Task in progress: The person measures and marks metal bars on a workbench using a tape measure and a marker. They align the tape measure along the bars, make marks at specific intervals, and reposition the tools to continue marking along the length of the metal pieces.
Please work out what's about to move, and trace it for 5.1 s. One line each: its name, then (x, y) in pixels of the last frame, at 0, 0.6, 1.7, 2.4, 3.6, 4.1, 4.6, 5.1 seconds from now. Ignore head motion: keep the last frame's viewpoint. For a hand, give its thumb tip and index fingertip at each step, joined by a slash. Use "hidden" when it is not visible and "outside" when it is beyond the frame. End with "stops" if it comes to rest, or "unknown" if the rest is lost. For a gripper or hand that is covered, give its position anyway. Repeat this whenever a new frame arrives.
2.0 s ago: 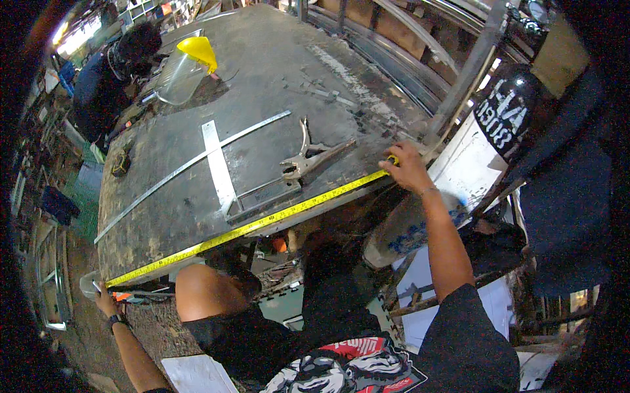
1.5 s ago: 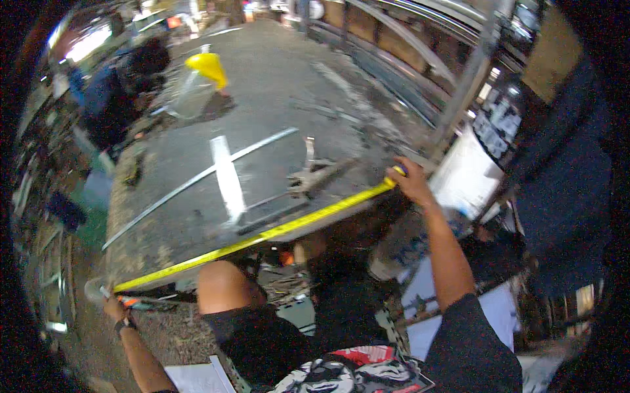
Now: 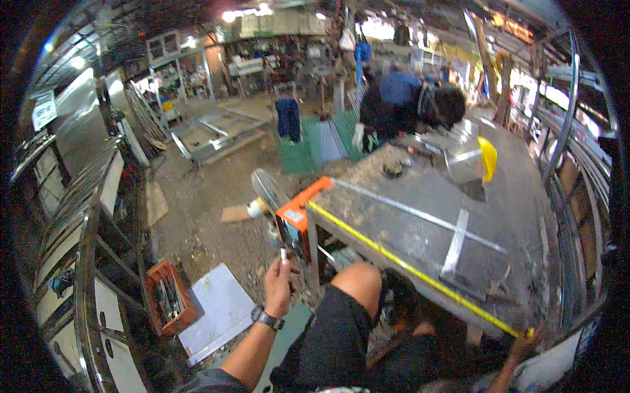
white marker pen with black end: (283, 257) (323, 296) (429, 365) (472, 275) (337, 197) (335, 197) (315, 196) (315, 193)
extended yellow tape measure: (406, 266) (411, 272) (407, 287) (407, 287) (358, 265) (347, 263) (388, 318) (387, 316)
left hand: (286, 260)/(292, 257) (323, 306)/(324, 297) (402, 367)/(401, 358) (307, 233)/(311, 233) (327, 222)/(302, 210) (317, 219)/(302, 210) (300, 212)/(291, 207) (298, 212)/(290, 208)
right hand: (528, 326)/(543, 323) (526, 325)/(539, 320) (410, 360)/(398, 360) (469, 272)/(466, 268) (320, 199)/(325, 202) (317, 200)/(323, 203) (308, 200)/(313, 201) (307, 197)/(313, 198)

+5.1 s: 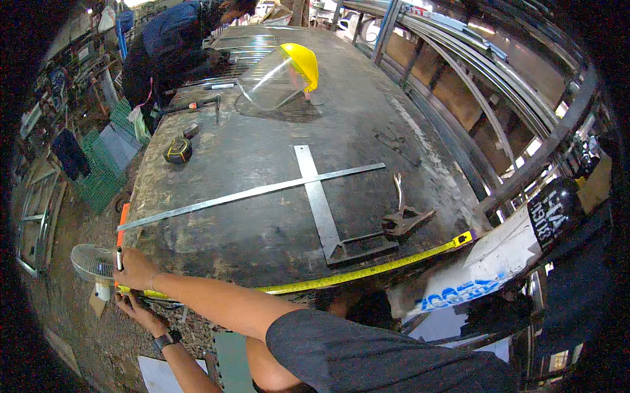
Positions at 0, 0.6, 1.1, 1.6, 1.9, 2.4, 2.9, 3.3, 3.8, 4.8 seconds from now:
white marker pen with black end: (119, 258) (121, 256) (130, 255) (139, 254) (137, 256) (138, 257) (137, 253) (138, 252) (138, 252) (145, 245)
extended yellow tape measure: (293, 287) (295, 282) (196, 290) (226, 265) (228, 264) (227, 266) (226, 268) (226, 268) (226, 268) (233, 267)
left hand: (126, 290)/(118, 287) (129, 291)/(117, 290) (139, 286)/(126, 286) (145, 281)/(127, 285) (147, 281)/(126, 285) (146, 283)/(127, 286) (146, 282)/(127, 285) (150, 283)/(127, 286) (152, 282)/(127, 287) (156, 280)/(126, 286)
right hand: (116, 271)/(122, 266) (119, 266)/(121, 262) (121, 278)/(128, 266) (126, 269)/(137, 269) (125, 271)/(136, 271) (125, 270)/(136, 270) (126, 268)/(136, 269) (130, 267)/(140, 265) (132, 266)/(140, 265) (133, 260)/(143, 261)

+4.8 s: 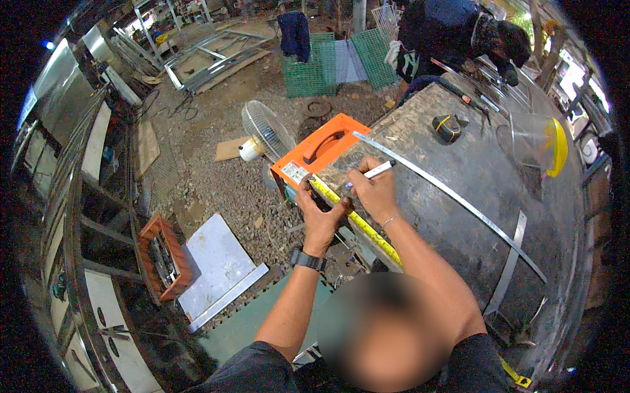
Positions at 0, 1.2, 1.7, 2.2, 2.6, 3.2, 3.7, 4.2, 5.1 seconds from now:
white marker pen with black end: (375, 171) (371, 173) (370, 174) (375, 169) (382, 178) (384, 174) (388, 177) (394, 197) (396, 200)
extended yellow tape measure: (376, 239) (375, 238) (375, 238) (379, 241) (381, 242) (381, 243) (385, 246) (390, 250) (386, 251)
left hand: (345, 201)/(307, 177) (345, 205)/(306, 177) (346, 204)/(304, 178) (343, 203)/(306, 176) (331, 193)/(307, 174) (344, 204)/(305, 174) (352, 212)/(300, 180) (362, 225)/(330, 192) (361, 227)/(332, 197)
right hand: (350, 171)/(359, 180) (349, 175)/(361, 183) (348, 175)/(361, 184) (352, 167)/(364, 181) (353, 170)/(361, 180) (359, 166)/(363, 177) (362, 165)/(365, 175) (365, 191)/(372, 202) (370, 192)/(377, 206)

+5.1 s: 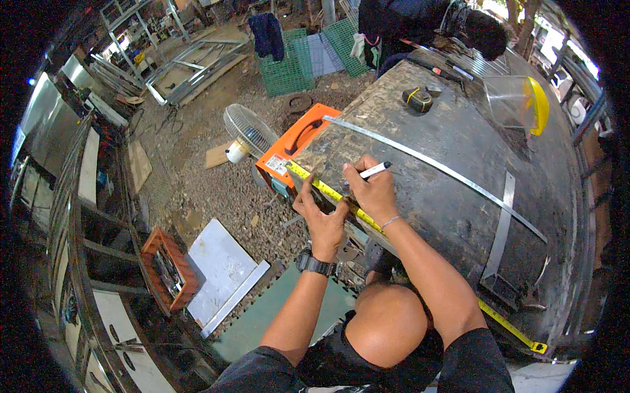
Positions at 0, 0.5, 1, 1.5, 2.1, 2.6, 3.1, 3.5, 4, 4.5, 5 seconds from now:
white marker pen with black end: (372, 171) (374, 165) (373, 174) (392, 178) (386, 180) (394, 176) (398, 188) (392, 189) (411, 182) (456, 298) (454, 296)
extended yellow tape measure: (371, 223) (377, 222) (378, 224) (387, 230) (388, 231) (391, 233) (393, 236) (396, 237) (399, 238) (419, 254) (427, 255)
left hand: (343, 202)/(311, 177) (354, 208)/(317, 178) (354, 209)/(315, 178) (354, 208)/(316, 178) (364, 215)/(324, 181) (363, 215)/(324, 180) (371, 220)/(325, 184) unknown
right hand: (345, 166)/(355, 179) (346, 161)/(357, 174) (348, 174)/(363, 186) (365, 175)/(377, 188) (359, 178)/(374, 191) (369, 174)/(378, 188) (373, 185)/(383, 199) (370, 187)/(380, 194) (389, 169)/(385, 181) (447, 286)/(455, 267) (454, 285)/(452, 269)

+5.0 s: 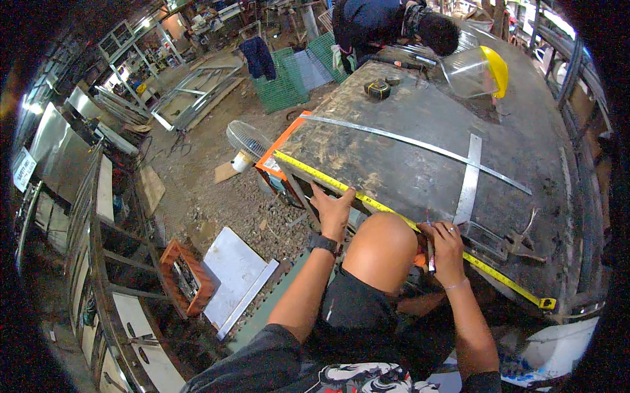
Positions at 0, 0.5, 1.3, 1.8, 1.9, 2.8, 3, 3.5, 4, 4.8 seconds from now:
white marker pen with black end: (431, 251) (438, 227) (376, 177) (396, 182) (396, 184) (399, 183) (399, 181) (405, 190) (402, 192) (416, 198)
left hand: (354, 188)/(310, 182) (369, 200)/(321, 191) (370, 205)/(320, 191) (368, 202)/(319, 191) (368, 202)/(319, 190) (369, 205)/(320, 191) (377, 210)/(326, 195) (382, 211)/(330, 196) (380, 211)/(329, 195) (388, 215)/(333, 200)
right hand: (430, 241)/(423, 224) (419, 210)/(419, 195) (355, 182)/(363, 183) (371, 185)/(379, 188) (372, 187)/(381, 189) (375, 185)/(383, 188) (375, 182)/(382, 186) (383, 190)/(390, 194) (380, 194)/(389, 197) (392, 198)/(399, 202)

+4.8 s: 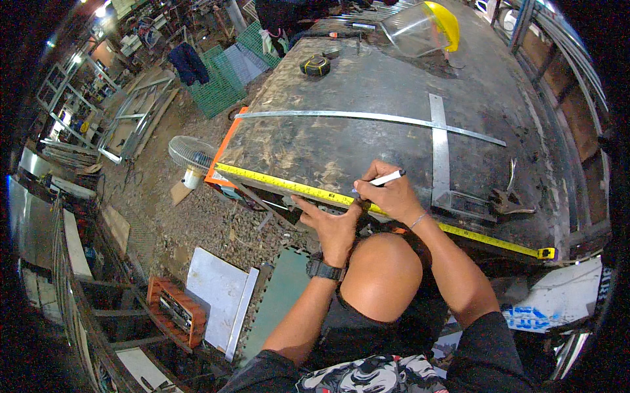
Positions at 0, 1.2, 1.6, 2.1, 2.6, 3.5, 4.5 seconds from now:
white marker pen with black end: (384, 179) (393, 185) (392, 185) (411, 187) (408, 189) (406, 193) (424, 189)
left hand: (356, 203)/(293, 201) (366, 204)/(298, 203) (365, 205)/(297, 203) (363, 206)/(297, 203) (345, 212)/(299, 201) (333, 210)/(339, 194) (333, 209)/(337, 194)
right hand: (357, 185)/(366, 187) (367, 190)/(377, 191) (366, 192)/(378, 192) (382, 188)/(392, 193) (381, 192)/(390, 194) (378, 197)/(389, 199) (393, 180)/(391, 177)

